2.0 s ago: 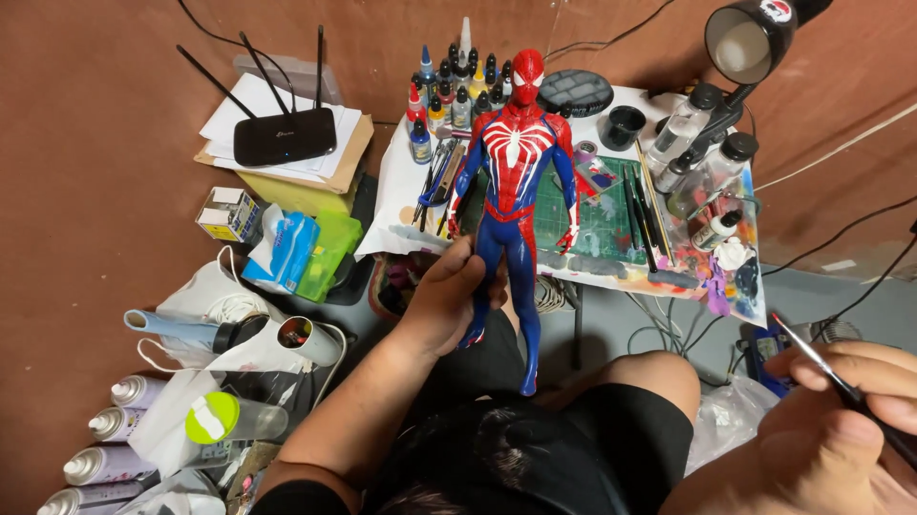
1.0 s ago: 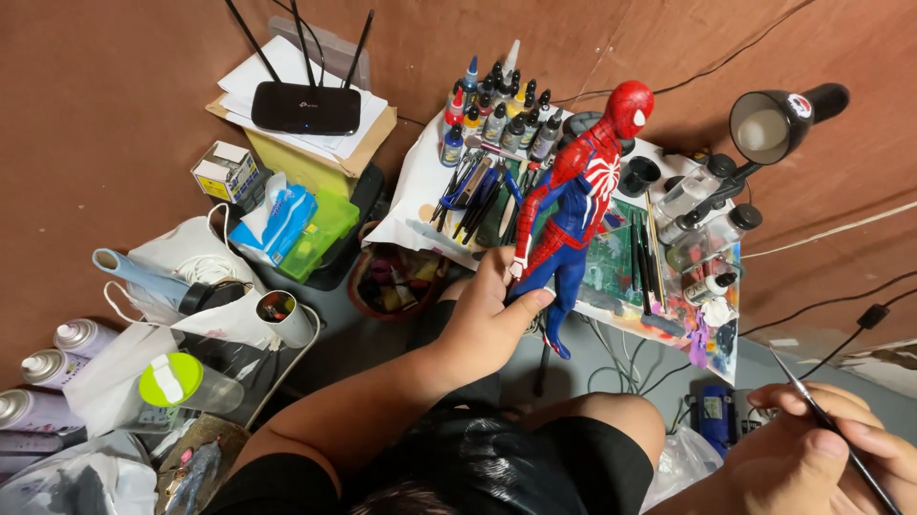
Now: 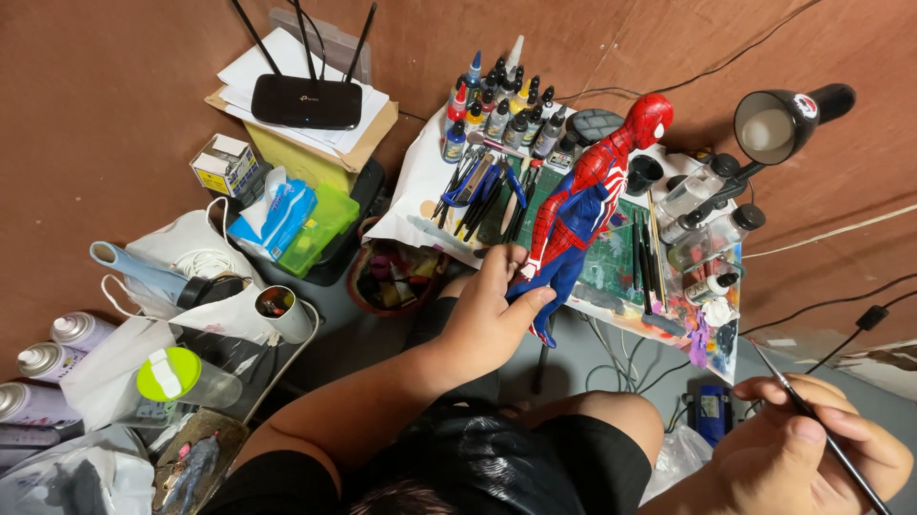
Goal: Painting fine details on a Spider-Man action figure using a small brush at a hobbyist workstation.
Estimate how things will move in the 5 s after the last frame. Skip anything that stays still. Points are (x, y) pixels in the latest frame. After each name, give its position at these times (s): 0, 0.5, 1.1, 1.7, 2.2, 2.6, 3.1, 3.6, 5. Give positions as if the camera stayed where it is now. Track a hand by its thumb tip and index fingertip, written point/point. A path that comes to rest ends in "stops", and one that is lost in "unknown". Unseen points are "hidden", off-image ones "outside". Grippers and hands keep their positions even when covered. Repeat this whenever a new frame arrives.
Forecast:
red and blue Spider-Man action figure: (567, 236) (569, 236) (569, 242) (502, 207) (513, 199) (547, 200) (628, 256) (633, 278) (640, 274)
fine paintbrush with black handle: (821, 429) (813, 426) (745, 412) (663, 209) (655, 211) (740, 290) (718, 392) (730, 422) (736, 425)
left hand: (548, 292)/(531, 266) (549, 290)/(531, 265) (561, 315)/(548, 283) (504, 279)/(489, 247) (491, 264)/(492, 235) (524, 259)/(534, 241) (586, 309)/(618, 276) (601, 323)/(625, 268) (605, 325)/(627, 295)
right hand: (807, 415)/(835, 421) (800, 409)/(828, 417) (710, 373)/(718, 363) (638, 210)/(637, 213) (630, 215)/(632, 214) (688, 263)/(703, 260) (688, 371)/(697, 367) (693, 388)/(696, 380) (688, 369)/(689, 367)

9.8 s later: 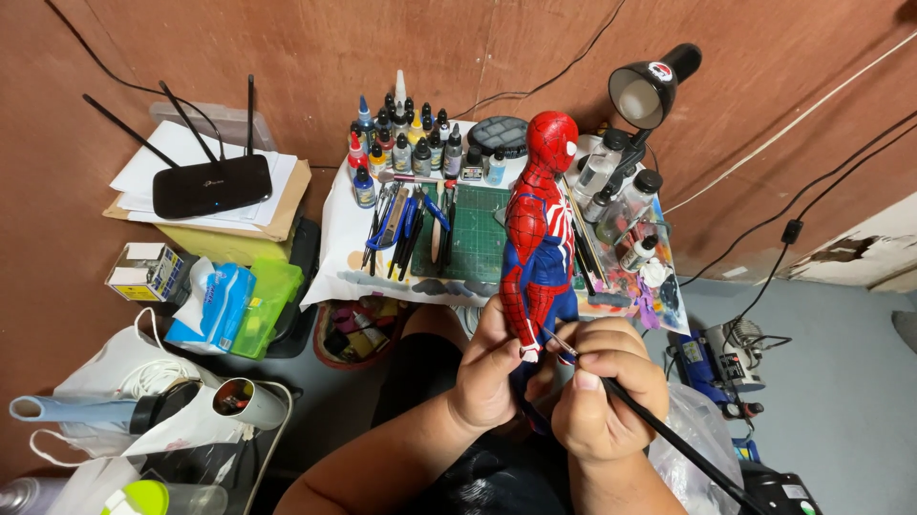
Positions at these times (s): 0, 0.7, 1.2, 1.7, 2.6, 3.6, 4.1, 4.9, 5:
fine paintbrush with black handle: (640, 411) (658, 421) (660, 420) (657, 421) (643, 422) (642, 422) (643, 423) (701, 398) (702, 400)
left hand: (520, 344)/(536, 298) (526, 340)/(560, 272) (524, 335)/(546, 293) (529, 341)/(547, 287) (526, 341)/(544, 301) (527, 342)/(546, 293) (528, 343)/(546, 299) (529, 332)/(535, 314) (530, 331)/(530, 317)
right hand: (587, 371)/(588, 365) (596, 378)/(597, 372) (593, 372)/(594, 366) (591, 366)/(590, 363) (579, 367)/(580, 362) (583, 371)/(580, 366) (582, 370)/(580, 365) (650, 368)/(650, 356) (651, 367)/(653, 359)

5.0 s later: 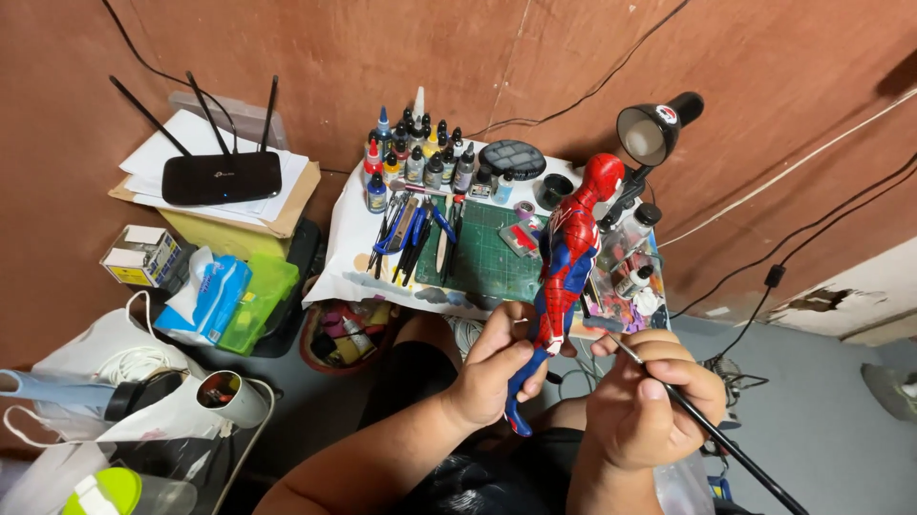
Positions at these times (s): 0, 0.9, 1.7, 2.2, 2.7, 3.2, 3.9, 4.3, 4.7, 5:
red and blue Spider-Man action figure: (560, 298) (564, 301) (555, 302) (551, 303) (560, 311) (564, 322) (577, 347) (583, 343) (578, 332) (580, 336)
fine paintbrush with black handle: (698, 416) (682, 439) (659, 443) (679, 439) (703, 435) (705, 439) (704, 445) (715, 445) (711, 448) (681, 459)
left hand: (531, 343)/(532, 329) (532, 350)/(540, 331) (529, 351)/(535, 330) (525, 350)/(532, 329) (529, 359)/(533, 340) (535, 360)/(538, 348) (528, 381)/(558, 359) (541, 376)/(551, 362) (530, 372)/(541, 360) (529, 373)/(540, 360)
right hand: (651, 382)/(654, 375) (633, 400)/(639, 396) (625, 410)/(627, 405) (630, 401)/(637, 395) (647, 393)/(652, 386) (641, 396)/(647, 389) (644, 415)/(644, 405) (653, 419)/(651, 409) (664, 424)/(664, 416) (642, 435)/(643, 430)

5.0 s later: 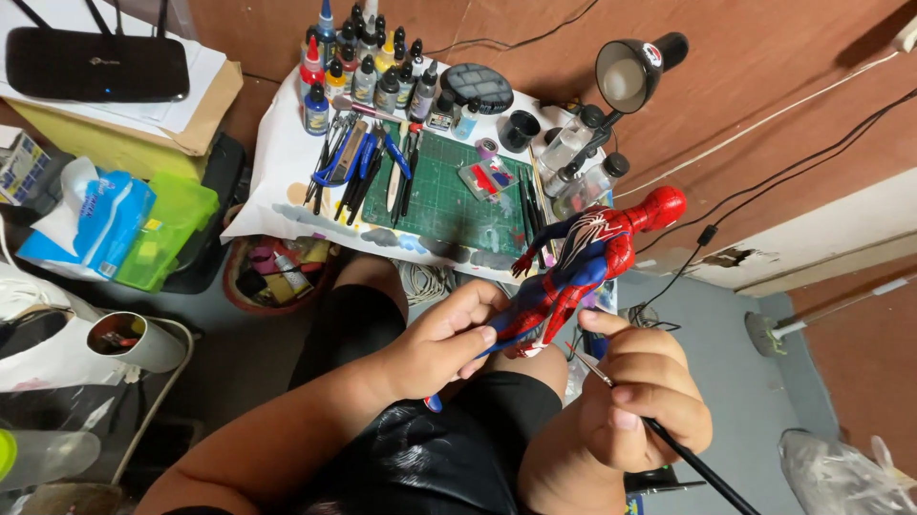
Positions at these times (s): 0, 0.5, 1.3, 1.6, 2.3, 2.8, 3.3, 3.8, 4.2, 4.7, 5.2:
fine paintbrush with black handle: (661, 432) (647, 429) (633, 440) (631, 440) (630, 437) (631, 437) (629, 438) (632, 437) (636, 437) (629, 439) (637, 436)
right hand: (622, 408)/(622, 401) (609, 402)/(604, 391) (591, 414)/(595, 396) (589, 422)/(592, 394) (591, 420)/(595, 395) (591, 416)/(595, 394) (593, 412)/(595, 394) (593, 410)/(598, 395) (597, 401)/(598, 393) (586, 405)/(589, 387) (592, 404)/(591, 389)

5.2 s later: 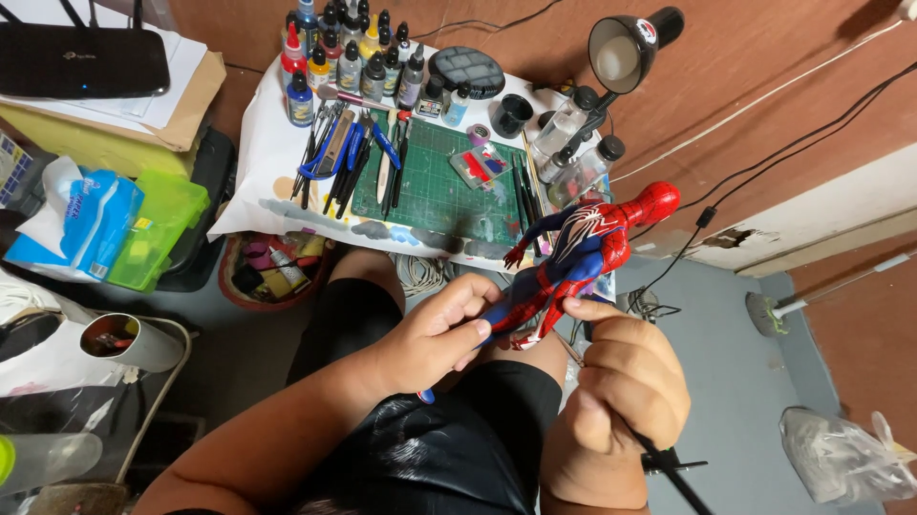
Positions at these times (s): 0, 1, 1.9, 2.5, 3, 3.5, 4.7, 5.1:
red and blue Spider-Man action figure: (546, 285) (521, 246) (511, 239) (466, 209) (417, 188) (401, 174) (444, 224) (472, 236)
fine paintbrush with black handle: (635, 431) (599, 388) (587, 370) (609, 335) (561, 230) (530, 158) (695, 317) (723, 358)
left hand: (487, 324)/(497, 311) (478, 312)/(479, 272) (473, 305)/(471, 267) (437, 277)/(427, 241) (396, 246)/(385, 215) (381, 232)/(371, 205) (418, 269)/(411, 239) (439, 278)/(434, 249)
right hand: (588, 399)/(588, 383) (597, 348)/(591, 332) (577, 336)/(582, 315) (613, 315)/(589, 284) (538, 212)/(533, 205) (503, 161)/(503, 163) (666, 296)/(661, 286) (688, 332)/(692, 321)

